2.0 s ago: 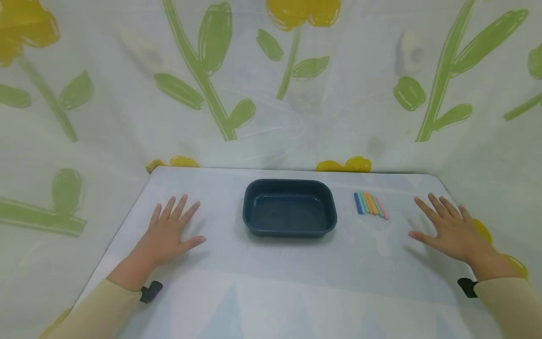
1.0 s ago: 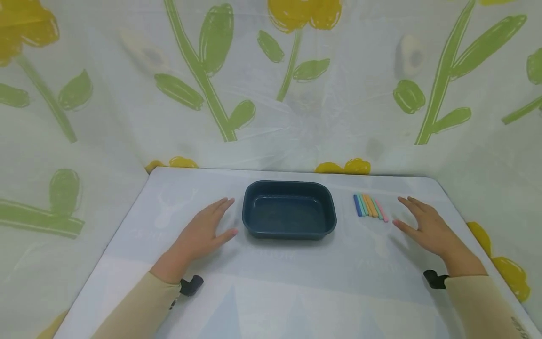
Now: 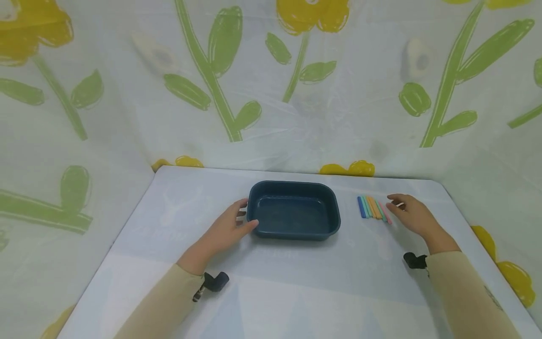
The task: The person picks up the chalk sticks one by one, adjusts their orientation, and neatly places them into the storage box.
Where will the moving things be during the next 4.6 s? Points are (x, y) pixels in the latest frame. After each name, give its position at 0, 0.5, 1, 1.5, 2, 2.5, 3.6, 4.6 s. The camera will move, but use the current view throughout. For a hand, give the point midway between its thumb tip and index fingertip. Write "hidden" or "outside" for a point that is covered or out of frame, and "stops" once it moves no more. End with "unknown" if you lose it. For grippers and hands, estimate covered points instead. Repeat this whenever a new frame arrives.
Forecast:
pink chalk stick: (385, 213) (385, 213) (385, 211) (386, 212) (387, 213) (391, 213) (371, 199) (318, 197)
right hand: (386, 201) (382, 203) (383, 209) (384, 213) (384, 209) (388, 208) (367, 193) (315, 190)

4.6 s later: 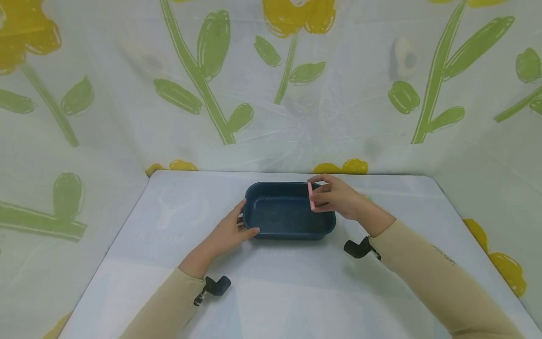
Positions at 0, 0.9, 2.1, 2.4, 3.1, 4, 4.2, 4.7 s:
pink chalk stick: (311, 196) (275, 209) (271, 216) (262, 217) stops
right hand: (308, 189) (273, 204) (270, 210) (271, 210) (283, 207) (318, 200) (330, 199) (359, 192)

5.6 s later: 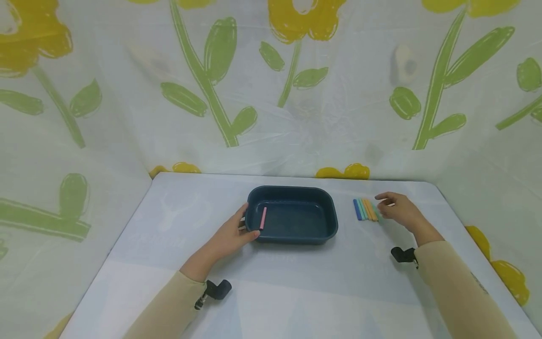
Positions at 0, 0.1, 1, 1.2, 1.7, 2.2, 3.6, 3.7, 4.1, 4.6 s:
pale mint green chalk stick: (376, 211) (376, 211) (377, 211) (377, 212) (380, 214) (379, 209) (317, 200) (313, 201) (298, 203) (284, 211)
right hand: (376, 203) (376, 204) (375, 212) (375, 212) (379, 210) (376, 203) (315, 193) (311, 194) (295, 198) (281, 205)

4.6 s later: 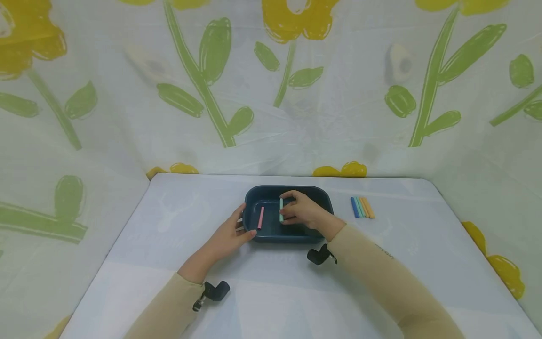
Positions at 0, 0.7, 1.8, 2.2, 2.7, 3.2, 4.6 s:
pale mint green chalk stick: (281, 210) (274, 215) (265, 218) stops
right hand: (279, 204) (270, 211) (269, 212) (273, 211) (289, 207) (308, 201) (369, 199)

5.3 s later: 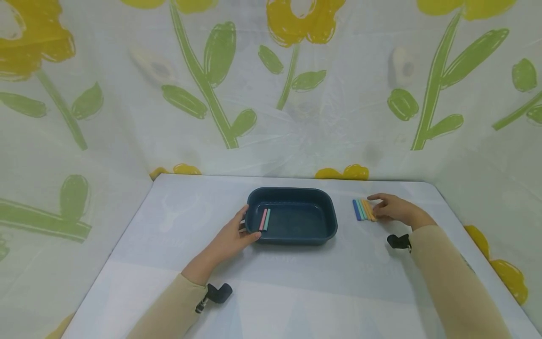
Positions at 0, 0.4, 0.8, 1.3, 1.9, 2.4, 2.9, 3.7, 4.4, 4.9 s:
light orange chalk stick: (371, 210) (371, 210) (372, 209) (377, 211) (375, 209) (367, 206) (351, 201) (310, 200) (289, 208) (282, 215)
right hand: (370, 207) (369, 209) (371, 208) (375, 206) (373, 203) (365, 201) (349, 194) (308, 194) (286, 203) (278, 211)

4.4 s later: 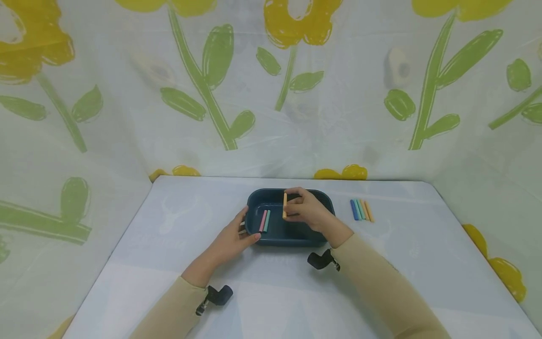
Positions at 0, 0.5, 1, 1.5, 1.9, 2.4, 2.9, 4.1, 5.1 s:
light orange chalk stick: (285, 205) (279, 213) (276, 217) (274, 218) (271, 221) stops
right hand: (283, 201) (276, 209) (272, 213) (271, 214) (272, 214) (276, 212) (289, 207) (340, 196) (367, 198)

